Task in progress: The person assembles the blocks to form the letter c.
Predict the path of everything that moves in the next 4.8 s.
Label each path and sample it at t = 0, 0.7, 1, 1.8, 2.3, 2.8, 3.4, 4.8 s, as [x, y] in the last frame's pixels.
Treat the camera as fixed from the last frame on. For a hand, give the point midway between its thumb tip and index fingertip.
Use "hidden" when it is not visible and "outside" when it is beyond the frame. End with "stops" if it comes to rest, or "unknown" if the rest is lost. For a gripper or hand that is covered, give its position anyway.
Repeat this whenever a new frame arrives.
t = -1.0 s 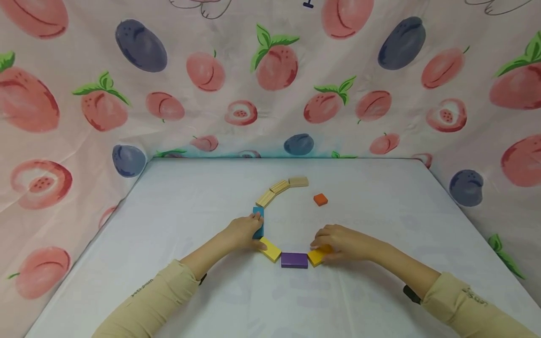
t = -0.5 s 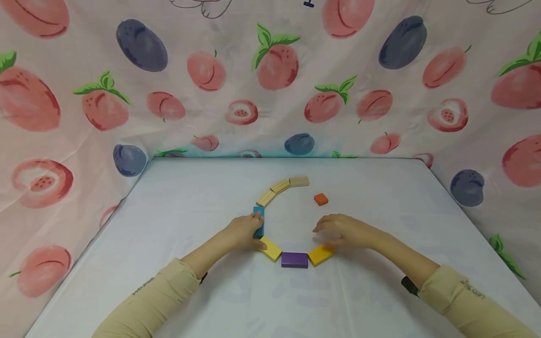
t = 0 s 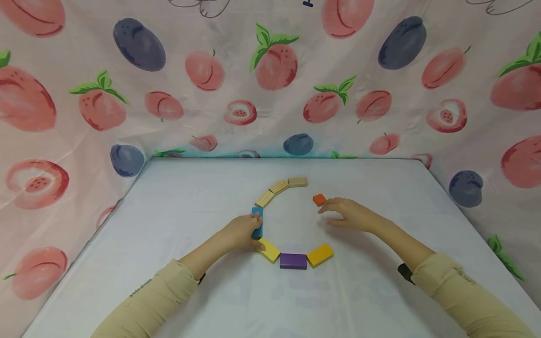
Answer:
small orange block: [319, 199] [319, 199] [319, 200] [319, 201] [325, 204] [329, 209] [333, 215] [333, 237]
right hand: [324, 219] [326, 203] [322, 200] [320, 201] [326, 206] [328, 210] [332, 217] [331, 235]

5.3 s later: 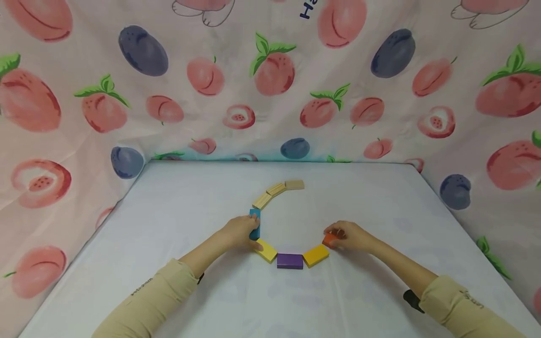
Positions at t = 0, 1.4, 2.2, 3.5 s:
right hand: [328, 239] [328, 243] [325, 241] [327, 220]

